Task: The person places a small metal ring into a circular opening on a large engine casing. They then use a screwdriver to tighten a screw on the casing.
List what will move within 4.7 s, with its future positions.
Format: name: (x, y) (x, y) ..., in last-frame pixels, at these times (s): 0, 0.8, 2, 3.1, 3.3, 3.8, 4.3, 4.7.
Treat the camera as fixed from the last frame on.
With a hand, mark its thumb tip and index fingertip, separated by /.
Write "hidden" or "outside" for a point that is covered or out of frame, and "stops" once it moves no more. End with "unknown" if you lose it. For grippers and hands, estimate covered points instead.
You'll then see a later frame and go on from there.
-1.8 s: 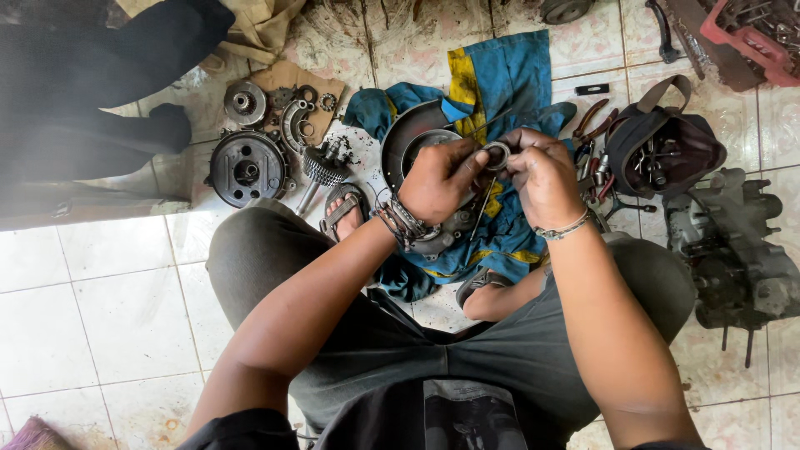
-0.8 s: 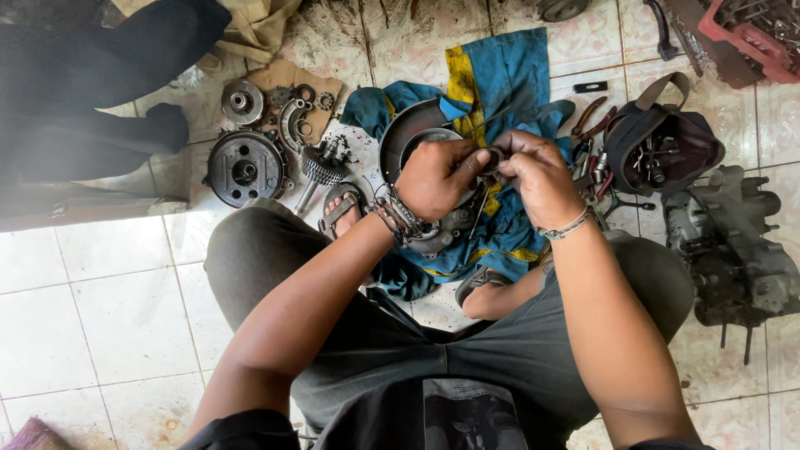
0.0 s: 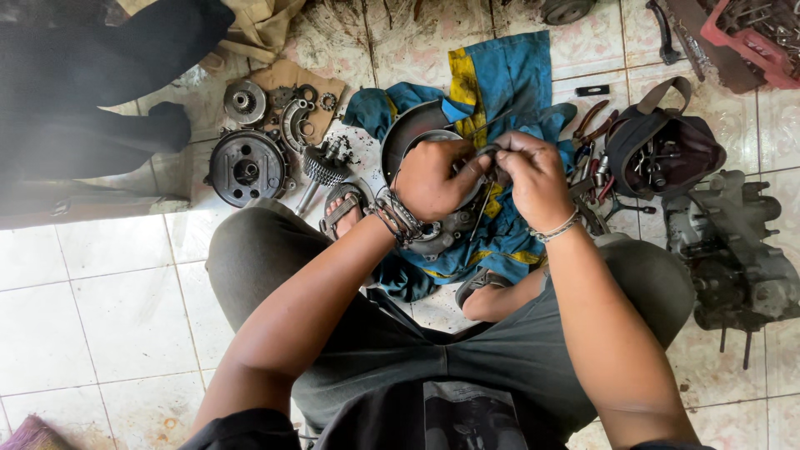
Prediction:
left hand: (490, 156)/(479, 178) (488, 152)/(483, 184) (497, 169)/(476, 189) (498, 167)/(478, 191) (496, 163)/(481, 189) (501, 175)/(478, 190) stops
right hand: (499, 162)/(491, 168) (507, 164)/(497, 163) (510, 172)/(498, 168) (508, 173)/(495, 177) (508, 164)/(499, 167) (506, 168)/(500, 183) (508, 166)/(505, 184) (510, 169)/(499, 181)

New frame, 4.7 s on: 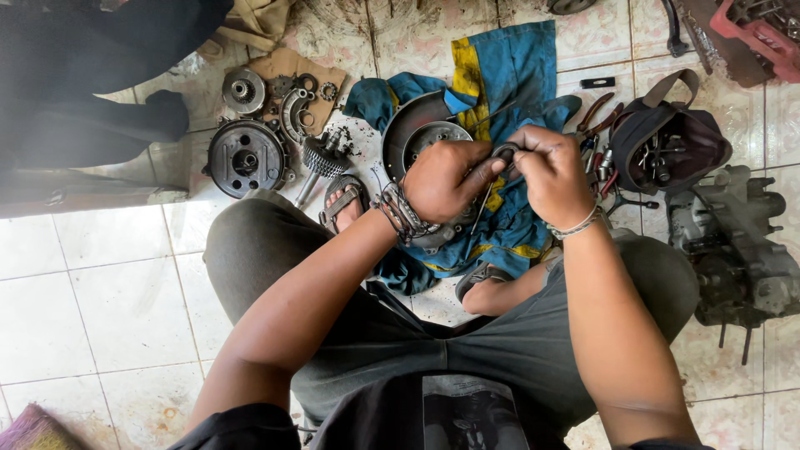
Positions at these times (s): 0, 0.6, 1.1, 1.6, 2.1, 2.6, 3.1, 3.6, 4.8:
small metal seal ring: (504, 156) (506, 154) (503, 139) (507, 139) (504, 143) (506, 143) (501, 144) (500, 138) (495, 136)
left hand: (506, 166)/(483, 184) (499, 154)/(486, 178) (491, 143)/(491, 171) (489, 152)/(491, 154) (493, 152)/(486, 153) (504, 171)/(500, 132) (496, 153)/(480, 156) (489, 149)/(486, 162) (482, 142)/(482, 156)
right hand: (514, 162)/(503, 174) (518, 155)/(505, 159) (520, 152)/(504, 147) (524, 151)/(508, 148) (524, 151)/(507, 149) (529, 144)/(517, 148) (523, 146)/(510, 164) (521, 139)/(510, 154) (528, 137)/(524, 117)

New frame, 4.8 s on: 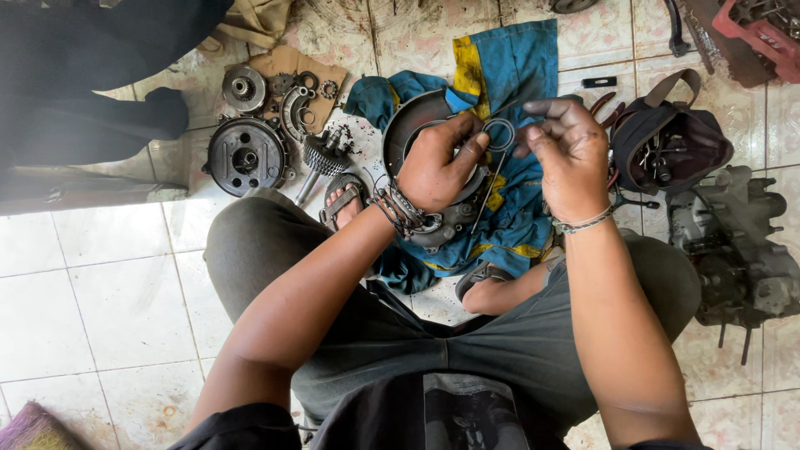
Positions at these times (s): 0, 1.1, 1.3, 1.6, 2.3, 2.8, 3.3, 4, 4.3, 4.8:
small metal seal ring: (498, 135) (499, 144) (500, 145) (493, 137) (502, 130) (500, 135) (489, 149) (495, 146) (502, 146) (500, 160)
left hand: (484, 141)/(484, 155) (513, 167)/(509, 126) (512, 172)/(505, 132) (508, 165)/(493, 128) (488, 141)/(488, 139) (485, 150)/(488, 143) (477, 159)/(480, 156) (503, 169)/(506, 131) (511, 177)/(500, 138) (507, 177)/(493, 158)
right hand: (531, 136)/(526, 115) (510, 142)/(504, 156) (516, 141)/(505, 156) (511, 150)/(502, 128) (520, 141)/(513, 146) (517, 144)/(513, 151) (502, 154)/(504, 161) (508, 151)/(502, 165) (510, 160)/(503, 167) (513, 170)/(509, 173)

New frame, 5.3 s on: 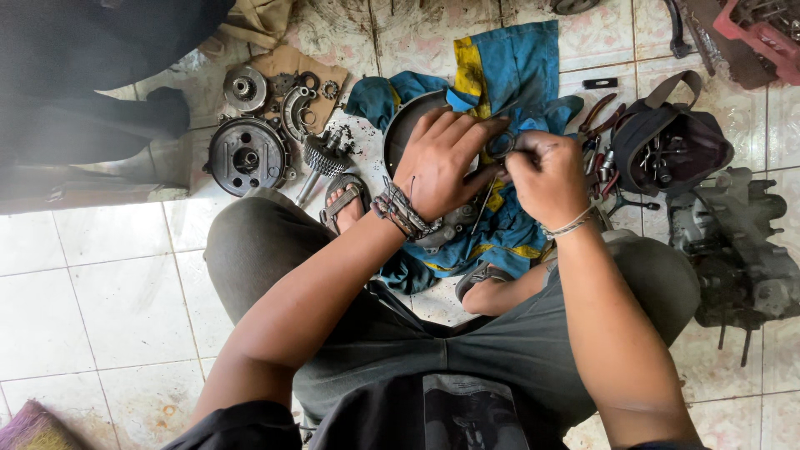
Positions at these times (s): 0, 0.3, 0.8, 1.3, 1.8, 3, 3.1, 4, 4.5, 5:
left hand: (511, 176)/(501, 136) (508, 178)/(503, 150) (508, 184)/(501, 147) (512, 169)/(506, 139) (509, 175)/(512, 140) (512, 171)/(507, 131) (511, 167)/(506, 127) (490, 141)/(496, 155) (491, 144)/(493, 149) (511, 167)/(510, 125)
right hand: (515, 164)/(512, 179) (511, 171)/(508, 181) (511, 174)/(502, 183) (518, 168)/(507, 182) (520, 168)/(512, 188) (524, 146)/(515, 163) (531, 140)/(517, 164) (521, 145)/(515, 149) stops

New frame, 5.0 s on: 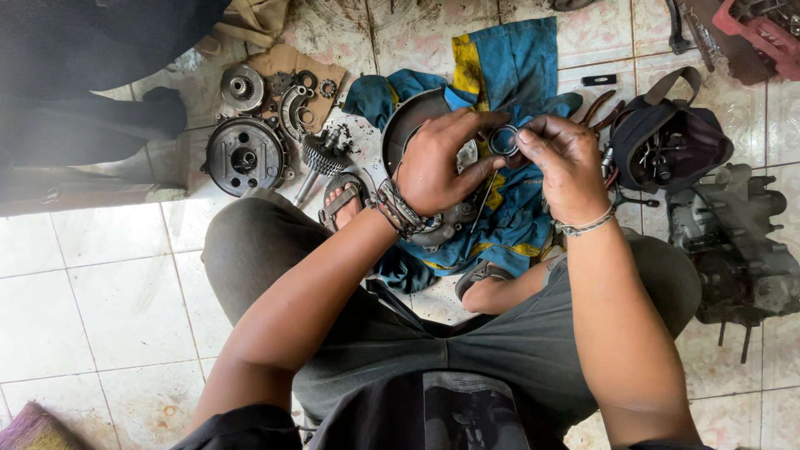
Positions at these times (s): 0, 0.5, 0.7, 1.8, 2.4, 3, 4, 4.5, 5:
small metal seal ring: (504, 140) (502, 143) (494, 139) (490, 146) (482, 153) (484, 151) (503, 138) stops
left hand: (510, 165)/(510, 123) (499, 151)/(499, 148) (486, 140)/(488, 147) (479, 150)/(487, 135) (473, 156)/(479, 143) (470, 155)/(479, 142) (491, 161)/(499, 128) (490, 154)/(503, 125) (490, 154)/(496, 131)
right hand: (516, 141)/(513, 148) (520, 136)/(514, 154) (508, 144)/(507, 138) (495, 155)/(499, 156) (483, 169)/(493, 171) (490, 162)/(495, 165) (521, 140)/(514, 147) (521, 141)/(515, 140) (527, 137)/(514, 139)

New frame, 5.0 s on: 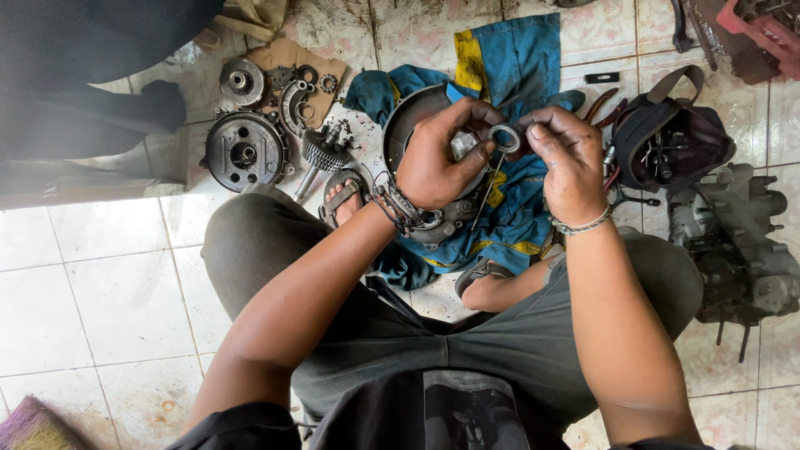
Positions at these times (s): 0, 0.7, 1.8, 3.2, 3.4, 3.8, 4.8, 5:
small metal seal ring: (505, 138) (508, 136) (512, 135) hidden hidden (378, 108) stops
left hand: (494, 151)/(501, 128) (487, 143)/(500, 125) (502, 155)/(506, 125) (378, 137)/(374, 134) (382, 122)/(364, 114) (398, 144)/(385, 138) (405, 145)/(388, 143) (411, 140)/(393, 142)
right hand: (532, 134)/(518, 136) (523, 140)/(521, 138) (531, 138)/(523, 133) (489, 155)/(489, 148) stops

